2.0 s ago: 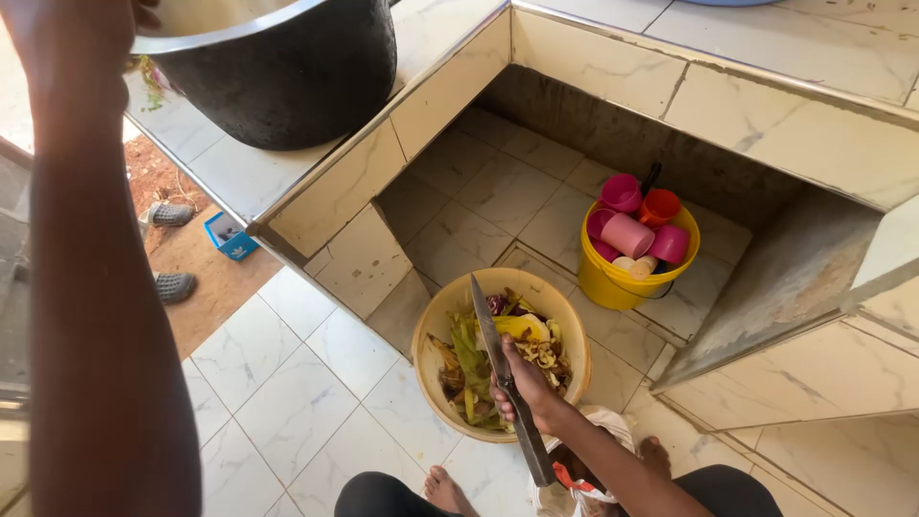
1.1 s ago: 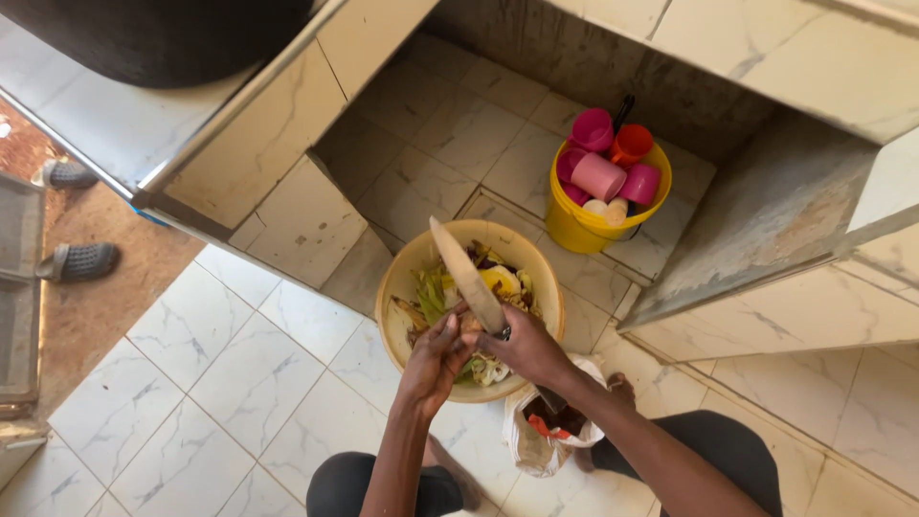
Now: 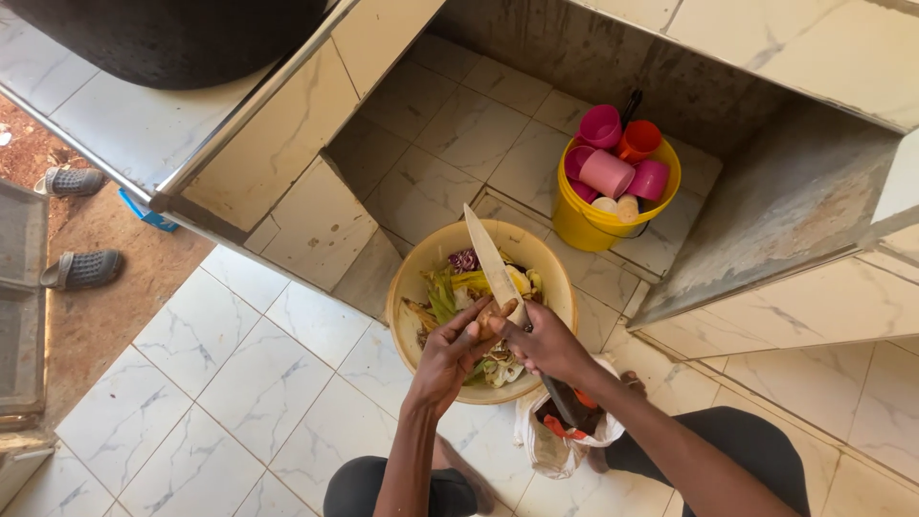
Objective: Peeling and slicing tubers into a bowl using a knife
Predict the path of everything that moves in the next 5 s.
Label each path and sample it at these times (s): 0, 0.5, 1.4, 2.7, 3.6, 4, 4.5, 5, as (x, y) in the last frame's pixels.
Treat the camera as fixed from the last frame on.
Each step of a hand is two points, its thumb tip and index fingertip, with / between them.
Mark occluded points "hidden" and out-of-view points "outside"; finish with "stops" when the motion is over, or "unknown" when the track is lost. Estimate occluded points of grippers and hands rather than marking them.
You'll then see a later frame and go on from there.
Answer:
large kitchen knife with dark handle: (518, 314) (509, 320) (503, 327) (515, 310) (511, 314) (511, 315) (519, 319) (499, 325)
left hand: (478, 323)/(485, 296) (479, 323)/(484, 301) (483, 327)/(485, 295) (482, 321)/(477, 298) (482, 316)/(475, 294) (461, 312)/(477, 302) (488, 341)/(491, 302) (489, 327)/(488, 292)
right hand: (488, 314)/(510, 332) (487, 323)/(510, 344) (490, 333)/(506, 360) (497, 322)/(526, 324) (491, 315)/(516, 337) (492, 314)/(511, 344) (490, 330)/(512, 345) (485, 326)/(500, 363)

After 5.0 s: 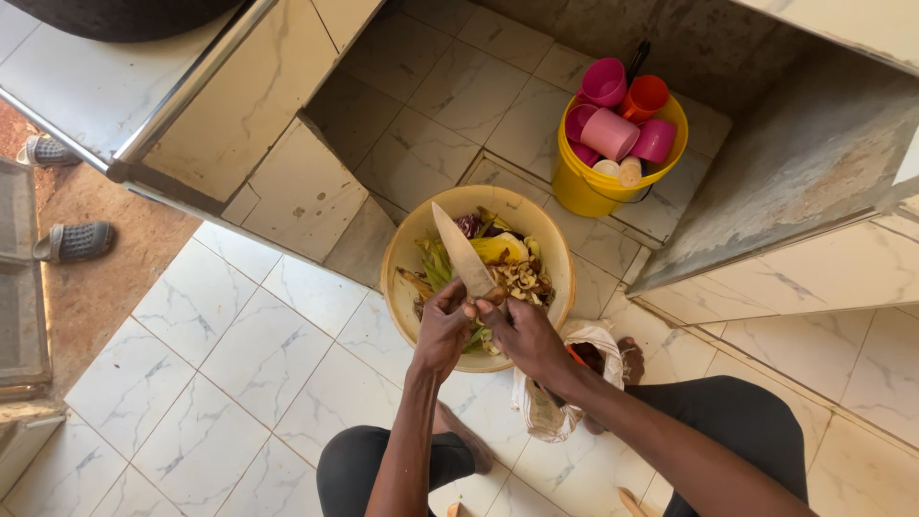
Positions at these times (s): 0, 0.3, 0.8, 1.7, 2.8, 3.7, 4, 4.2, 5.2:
large kitchen knife with dark handle: (492, 299) (494, 299) (499, 293) (495, 294) (487, 306) (478, 306) (485, 300) (486, 299) (472, 312)
small brown potato: (481, 303) (474, 301) (467, 288) (467, 292) (466, 312) (459, 306) (460, 306) (464, 308) (458, 315)
left hand: (483, 301)/(482, 264) (443, 278)/(483, 269) (467, 294)/(462, 270) (452, 279)/(454, 277) (457, 278)/(472, 256) (443, 287)/(449, 261) (452, 288)/(448, 259) (462, 287)/(455, 255) (452, 292)/(449, 254)
right hand: (478, 300)/(494, 336) (486, 294)/(499, 335) (482, 302)/(503, 324) (466, 286)/(490, 310) (461, 315)/(477, 330) (459, 307)/(477, 339) (464, 307)/(481, 316) (450, 307)/(480, 315) (446, 320)/(477, 333)

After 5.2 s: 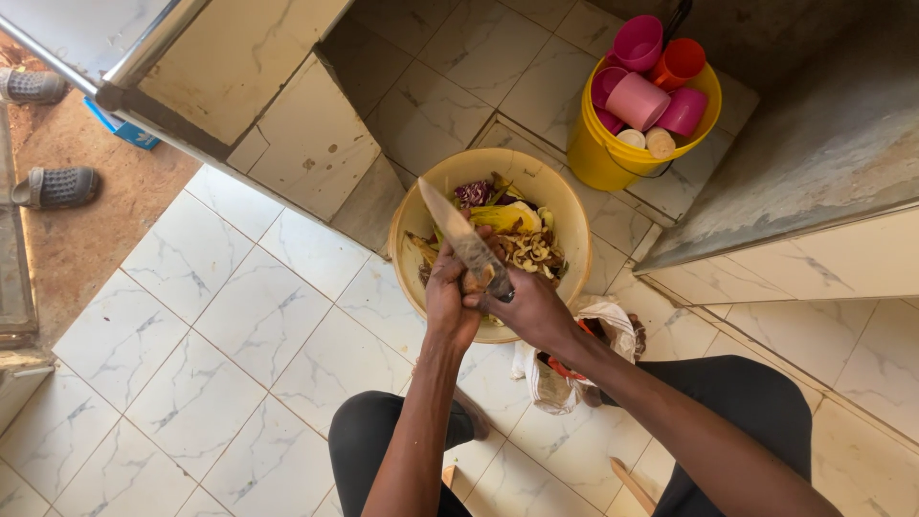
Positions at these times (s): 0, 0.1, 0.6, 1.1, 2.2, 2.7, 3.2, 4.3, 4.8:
large kitchen knife with dark handle: (494, 279) (502, 272) (486, 285) (478, 290) (497, 269) (497, 273) (496, 275) (499, 272) (477, 286)
left hand: (470, 256)/(468, 217) (471, 257)/(464, 220) (465, 262)/(457, 225) (454, 263)/(437, 232) (476, 255)/(467, 219) (478, 264)/(465, 220) (476, 267)/(462, 226) (481, 260)/(464, 219) (465, 266)/(446, 226)
right hand: (466, 287)/(497, 301) (463, 287)/(496, 286) (463, 296)/(486, 312) (461, 282)/(489, 312) (461, 293)/(488, 285) (460, 297)/(485, 290) (459, 288)/(492, 285) (461, 285)/(495, 288) (462, 283)/(481, 311)

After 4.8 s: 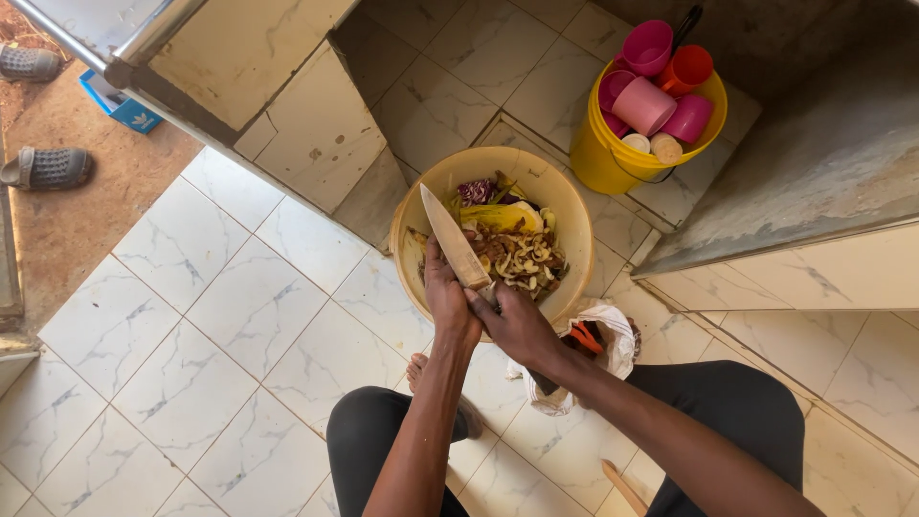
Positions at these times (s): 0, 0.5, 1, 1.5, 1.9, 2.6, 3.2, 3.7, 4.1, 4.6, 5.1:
large kitchen knife with dark handle: (482, 286) (485, 280) (477, 287) (505, 265) (493, 273) (481, 285) (510, 268) (509, 269) (514, 269) (516, 265) (501, 275)
small brown potato: (468, 286) (467, 281) (472, 277) (476, 273) (471, 278) (474, 265) (443, 260) (466, 266) (477, 277) (482, 276) (474, 279)
left hand: (469, 265)/(451, 224) (465, 266)/(443, 223) (454, 270)/(435, 234) (477, 251)/(469, 222) (469, 254)/(464, 230) (460, 254)/(463, 230) (431, 255)/(430, 226) (447, 235)/(456, 216) (484, 247)/(484, 222) stops
right hand: (467, 282)/(485, 310) (466, 280)/(484, 306) (464, 286)/(487, 316) (466, 281)/(501, 280) (466, 285)/(491, 295) (473, 285)/(496, 314) (505, 252)/(500, 260) (478, 283)/(492, 276) (478, 283)/(502, 273) (477, 279)/(506, 279) (471, 271)/(504, 284)

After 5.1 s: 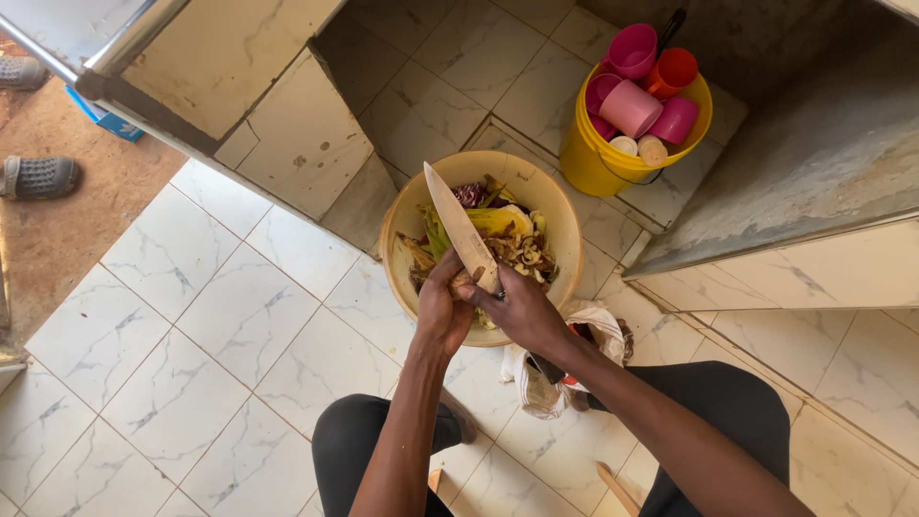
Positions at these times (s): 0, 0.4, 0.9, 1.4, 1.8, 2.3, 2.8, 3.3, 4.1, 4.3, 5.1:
large kitchen knife with dark handle: (488, 279) (482, 279) (466, 290) (494, 270) (500, 269) (502, 267) (503, 269) (501, 269) (493, 276) (488, 278) (476, 287)
left hand: (469, 256)/(475, 231) (460, 256)/(466, 236) (434, 251)/(456, 233) (458, 254)/(460, 233) (474, 256)/(474, 221) (472, 264)/(461, 222) (473, 269)/(468, 221) (475, 268)/(469, 216) (470, 268)/(458, 218) (459, 264)/(459, 219) (418, 237)/(444, 215)
right hand: (458, 275)/(491, 288) (459, 282)/(482, 295) (461, 281)/(476, 313) (465, 270)/(487, 283) (462, 283)/(479, 272) (461, 282)/(489, 279) (461, 287)/(491, 278) (466, 289)/(492, 282) (456, 284)/(478, 277) (462, 289)/(486, 303) (452, 290)/(473, 314)

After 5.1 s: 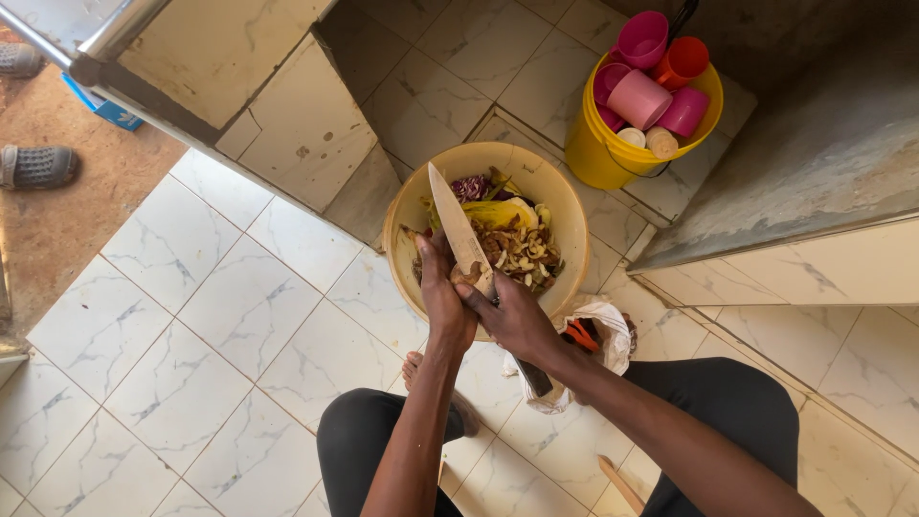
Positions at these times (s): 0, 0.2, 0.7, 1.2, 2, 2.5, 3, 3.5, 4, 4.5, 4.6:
large kitchen knife with dark handle: (482, 281) (472, 288) (501, 266) (503, 264) (545, 235) (521, 248) (500, 265) (496, 268) (480, 270) (478, 274) (472, 280)
left hand: (424, 230)/(450, 208) (412, 237)/(448, 217) (451, 248)/(446, 228) (474, 258)/(457, 213) (460, 256)/(448, 207) (440, 240)/(435, 217) (461, 240)/(462, 220) (470, 236)/(472, 217) (462, 248)/(464, 234) (460, 239)/(457, 222) (459, 240)/(456, 219)
right hand: (458, 285)/(479, 309) (460, 284)/(479, 316) (521, 233)/(495, 295) (467, 270)/(493, 276) (512, 239)/(524, 225) (489, 254)/(498, 251) (470, 267)/(482, 261) (462, 271)/(478, 276) (459, 285)/(487, 296) (455, 274)/(472, 293) (460, 276)/(474, 303)

